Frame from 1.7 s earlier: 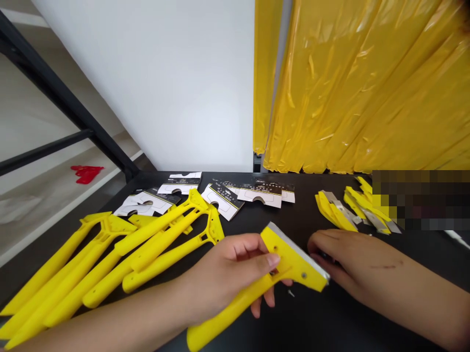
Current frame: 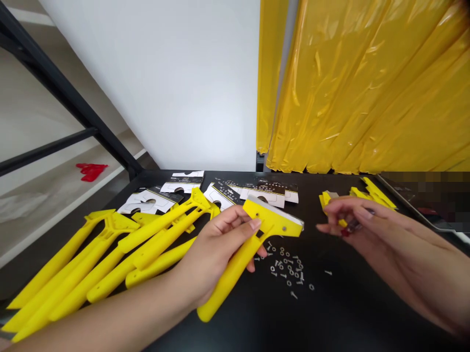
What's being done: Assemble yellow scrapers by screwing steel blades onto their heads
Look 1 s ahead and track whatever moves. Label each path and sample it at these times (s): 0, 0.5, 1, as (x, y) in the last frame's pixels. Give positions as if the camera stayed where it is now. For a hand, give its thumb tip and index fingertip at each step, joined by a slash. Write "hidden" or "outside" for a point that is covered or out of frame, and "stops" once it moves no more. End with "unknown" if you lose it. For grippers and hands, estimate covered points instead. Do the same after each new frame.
red and blue screwdriver: (354, 225) (355, 240) (346, 240)
right hand: (349, 211)/(327, 212) (340, 214)/(352, 237) (335, 217)/(346, 238)

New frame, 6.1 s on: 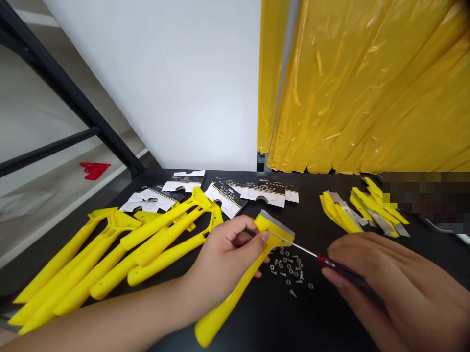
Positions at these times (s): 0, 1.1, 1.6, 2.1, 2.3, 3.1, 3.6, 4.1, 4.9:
yellow scraper with fitted blade: (248, 272) (246, 271) (240, 257) (241, 246) (242, 246) (284, 290) (308, 305) (306, 297) (344, 207)
red and blue screwdriver: (327, 261) (317, 250) (312, 246) (311, 249) (313, 249) (337, 244) (358, 246) (360, 245) (420, 226)
black and white packaging card: (264, 195) (264, 195) (264, 195) (264, 195) (264, 195) (264, 195) (273, 193) (266, 190) (281, 253)
left hand: (275, 235)/(261, 245) (272, 233)/(265, 235) (260, 226)/(258, 231) (258, 227)/(257, 234) (259, 230)/(260, 231) (293, 252)/(280, 249) (277, 198)/(277, 187) (253, 187)/(273, 171) (246, 246)/(272, 247)
right hand: (332, 268)/(322, 267) (326, 263)/(313, 257) (307, 254)/(308, 251) (307, 249)/(312, 275) (317, 248)/(320, 282) (319, 251)/(312, 263) (323, 248)/(318, 260) (327, 241)/(326, 256) (409, 187)/(392, 216)

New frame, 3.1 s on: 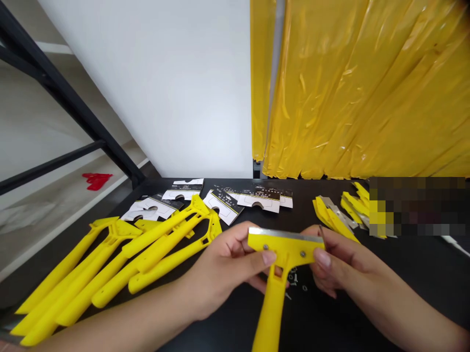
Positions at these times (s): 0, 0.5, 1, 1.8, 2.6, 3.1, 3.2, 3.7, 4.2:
yellow scraper with fitted blade: (275, 288) (297, 302) (297, 297) (330, 211) (308, 234) (299, 253) (296, 258) (306, 245) (293, 259)
red and blue screwdriver: (322, 244) (340, 246) (342, 245) (394, 226) (375, 220) (346, 231) (343, 234) (361, 228) (358, 226)
black and white packaging card: (259, 199) (267, 200) (262, 196) (274, 255) (287, 292) (274, 309) (281, 306) (301, 290) (285, 286)
left hand: (283, 253)/(273, 251) (269, 204)/(271, 193) (249, 194)/(268, 179) (242, 250)/(265, 250) (264, 316)/(290, 250) (270, 337)/(305, 255) (270, 320)/(303, 248) (237, 221)/(245, 209) (296, 330)/(313, 325)
right hand: (305, 251)/(303, 264) (308, 248)/(307, 261) (312, 242)/(315, 257) (383, 191)/(371, 218) (342, 198)/(345, 232) (317, 211)/(331, 254) (312, 215)/(326, 257) (334, 204)/(345, 260) (324, 223)/(324, 259)

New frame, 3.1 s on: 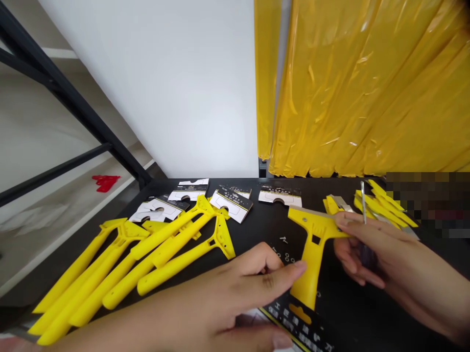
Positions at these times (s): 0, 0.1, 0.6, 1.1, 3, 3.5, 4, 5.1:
yellow scraper with fitted blade: (312, 258) (308, 262) (316, 248) (302, 262) hidden hidden hidden outside
red and blue screwdriver: (366, 235) (362, 238) (383, 232) (381, 231) hidden hidden (415, 173) (316, 216)
black and white packaging card: (290, 325) (297, 321) (315, 299) (298, 295) hidden hidden hidden outside
left hand: outside/(322, 264) (284, 333)/(320, 256) (245, 225)/(252, 211) (316, 351)/(333, 340) (229, 190)/(235, 186) (240, 196)/(246, 192) (243, 199)/(248, 193) (246, 201)/(252, 196)
right hand: (331, 213)/(347, 259) (325, 218)/(342, 263) (350, 206)/(365, 267) (341, 227)/(340, 265) unknown

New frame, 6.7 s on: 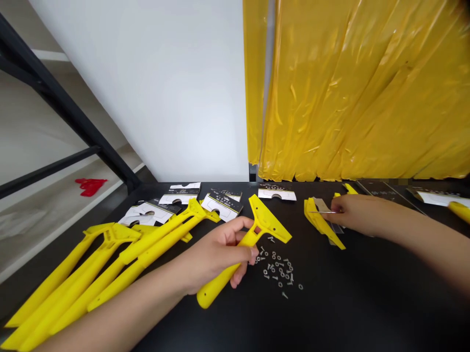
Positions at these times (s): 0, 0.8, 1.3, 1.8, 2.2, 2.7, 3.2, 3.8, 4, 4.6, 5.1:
red and blue screwdriver: (332, 212) (325, 210) (330, 200) (331, 189) (313, 211) (282, 251) (278, 248) (320, 207) (334, 226) (331, 223) (332, 222)
yellow scraper handle: (239, 254) (239, 261) (233, 270) (232, 271) (229, 278) (230, 292) (229, 293) (224, 290) (224, 291) (223, 293) (224, 295)
steel blade: hidden hidden (335, 207) (330, 198) (297, 235) (281, 256) (276, 256) (270, 258) stops
left hand: (264, 252)/(259, 242) (271, 251)/(257, 254) (268, 250)/(269, 248) (266, 244)/(263, 250) (271, 254)/(271, 256) (278, 265)/(278, 270) (278, 257)/(275, 270) (268, 246)/(266, 268) stops
right hand: (329, 220)/(333, 213) (322, 216)/(326, 213) (322, 204)/(337, 214) (319, 190)/(344, 205) (291, 230)/(309, 247) (271, 256)/(296, 267) (265, 257)/(290, 267) (312, 217)/(322, 225) (320, 226)/(344, 234) (319, 226)/(341, 233) (321, 231)/(336, 233)

